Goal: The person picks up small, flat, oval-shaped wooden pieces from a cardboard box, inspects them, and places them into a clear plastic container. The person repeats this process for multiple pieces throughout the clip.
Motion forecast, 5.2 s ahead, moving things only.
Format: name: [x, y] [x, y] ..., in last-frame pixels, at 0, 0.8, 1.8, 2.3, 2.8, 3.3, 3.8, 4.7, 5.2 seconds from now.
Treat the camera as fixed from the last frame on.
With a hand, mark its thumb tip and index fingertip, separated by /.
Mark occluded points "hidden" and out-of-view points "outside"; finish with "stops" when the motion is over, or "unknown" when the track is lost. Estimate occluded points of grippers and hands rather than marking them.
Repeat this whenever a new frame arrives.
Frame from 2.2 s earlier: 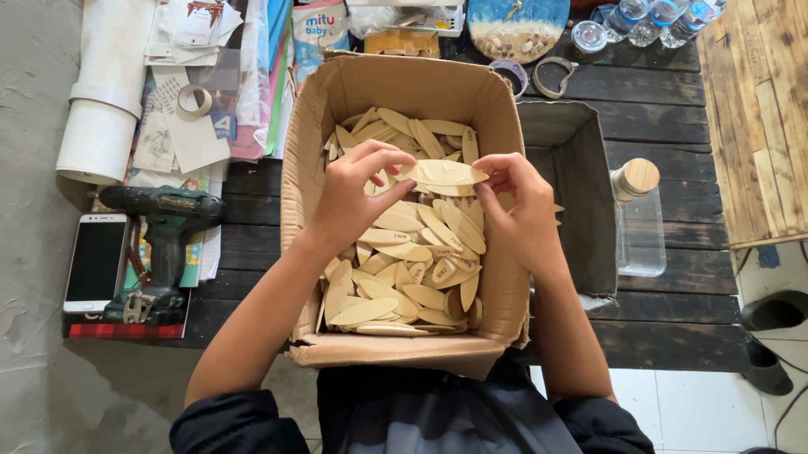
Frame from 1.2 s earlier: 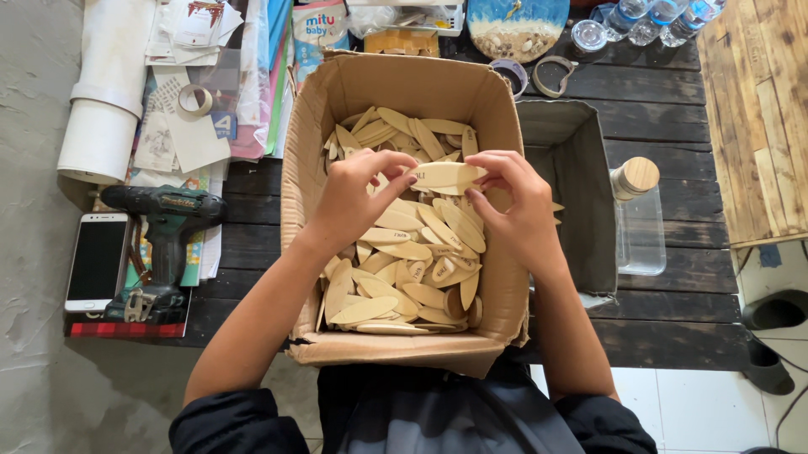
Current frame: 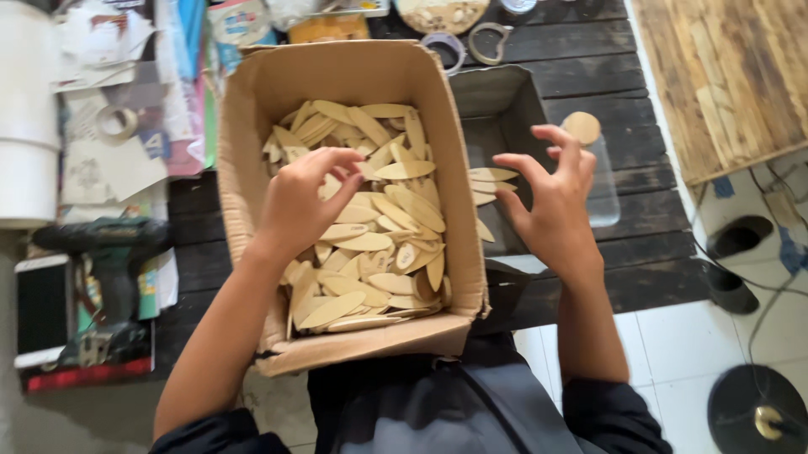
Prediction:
right hand: [502, 193]/[502, 160] [383, 201]/[370, 197] [415, 171]/[421, 151] [414, 174]/[415, 161] [413, 172]/[414, 160] [412, 171]/[413, 167] [418, 168]/[416, 163] stops

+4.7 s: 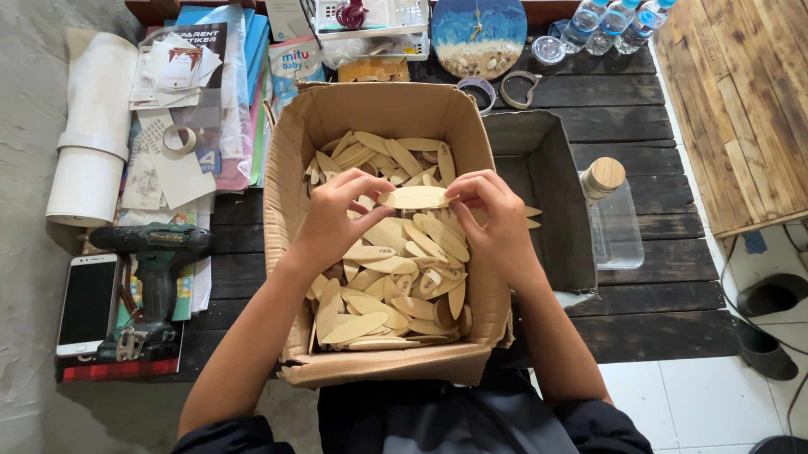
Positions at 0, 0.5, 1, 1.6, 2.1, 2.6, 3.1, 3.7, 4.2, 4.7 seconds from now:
oval wooden piece: [415, 198] [415, 199] [415, 200] [449, 190] [523, 194] stops
right hand: [453, 199]/[450, 194] [454, 199]/[447, 192] [455, 196]/[449, 184] [462, 206]/[468, 182] [522, 210]/[552, 175] [413, 238]/[412, 235] [417, 232]/[421, 229] [421, 203]/[410, 183] [439, 181]/[447, 193] [441, 196]/[444, 174]

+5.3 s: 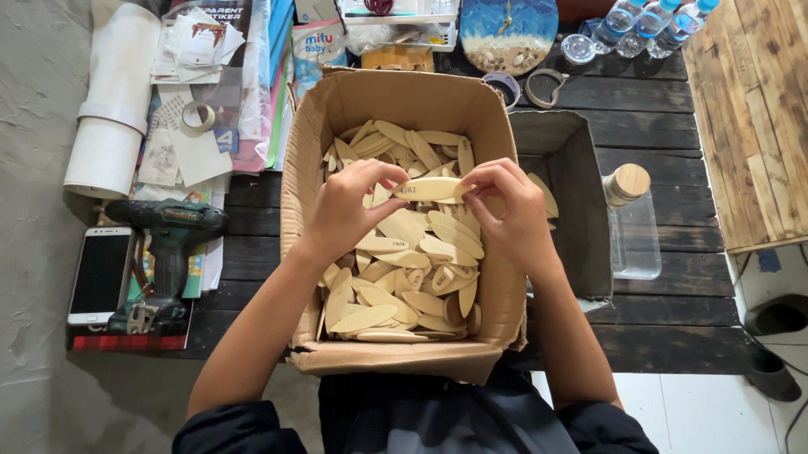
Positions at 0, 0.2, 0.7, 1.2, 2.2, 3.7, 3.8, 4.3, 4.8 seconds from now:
oval wooden piece: [432, 189] [430, 185] [431, 192] [430, 190] [430, 187] [433, 188] [457, 168] [539, 216] hidden
left hand: [404, 203]/[405, 180] [404, 194]/[408, 181] [403, 193]/[409, 186] [403, 194]/[409, 179] [404, 193]/[411, 185] [409, 202]/[417, 178] [409, 200]/[413, 163] [406, 201]/[415, 172] [400, 201]/[410, 178]
right hand: [465, 192]/[466, 183] [463, 189]/[463, 182] [460, 189]/[462, 183] [459, 192]/[459, 185] [463, 190]/[458, 182] [447, 203]/[449, 180] [468, 191]/[476, 170] [557, 226]/[565, 217] [521, 177]/[532, 167]

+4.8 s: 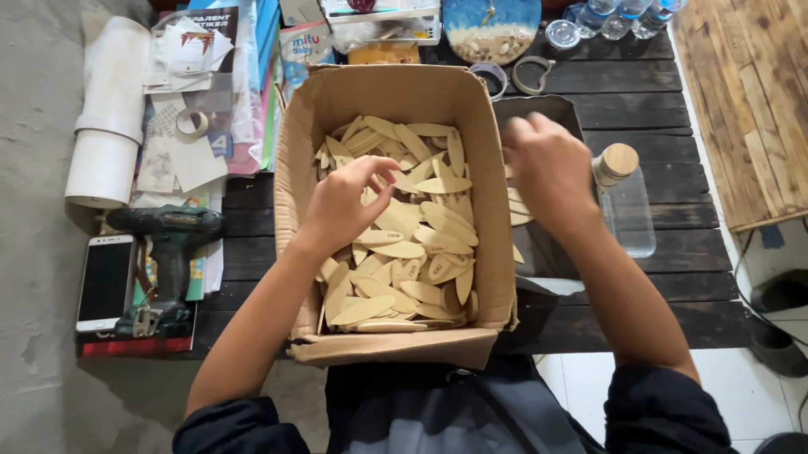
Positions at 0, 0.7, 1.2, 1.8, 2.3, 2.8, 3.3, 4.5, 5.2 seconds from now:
oval wooden piece: hidden [422, 164] [430, 177] [428, 181] [423, 179] [421, 176] [419, 176] [422, 179] [415, 179]
left hand: [389, 191]/[397, 168] [393, 189]/[395, 166] [404, 201]/[398, 174] [403, 199]/[397, 179] [400, 197]/[393, 178] [397, 191]/[394, 172] [395, 187]/[394, 174] [394, 183]/[397, 171] [394, 190]/[395, 173]
right hand: [509, 162]/[518, 152] [420, 167]/[422, 147] [452, 187]/[458, 167] [444, 185]/[446, 170] [448, 180]/[450, 167] [450, 176]/[448, 168] [450, 175]/[450, 171] [446, 182]/[444, 167] [444, 183]/[443, 179]

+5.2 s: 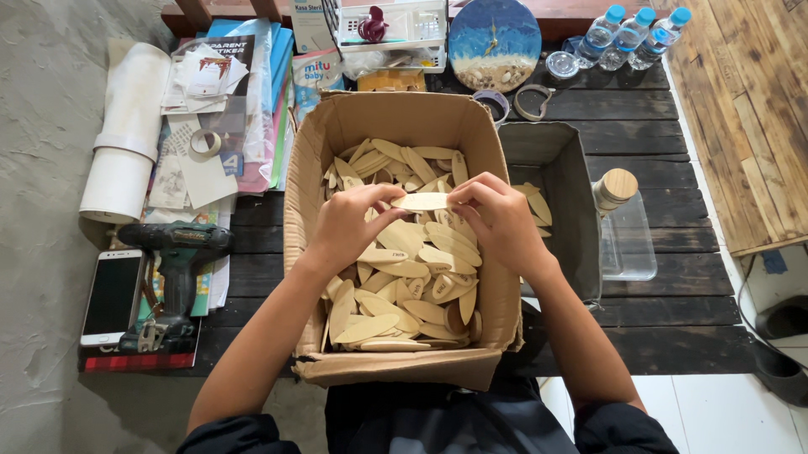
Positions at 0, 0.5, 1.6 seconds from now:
oval wooden piece: [423, 202] [425, 201] [486, 180]
right hand: [451, 205]/[450, 202] [456, 202]/[454, 200] [505, 202]/[510, 190]

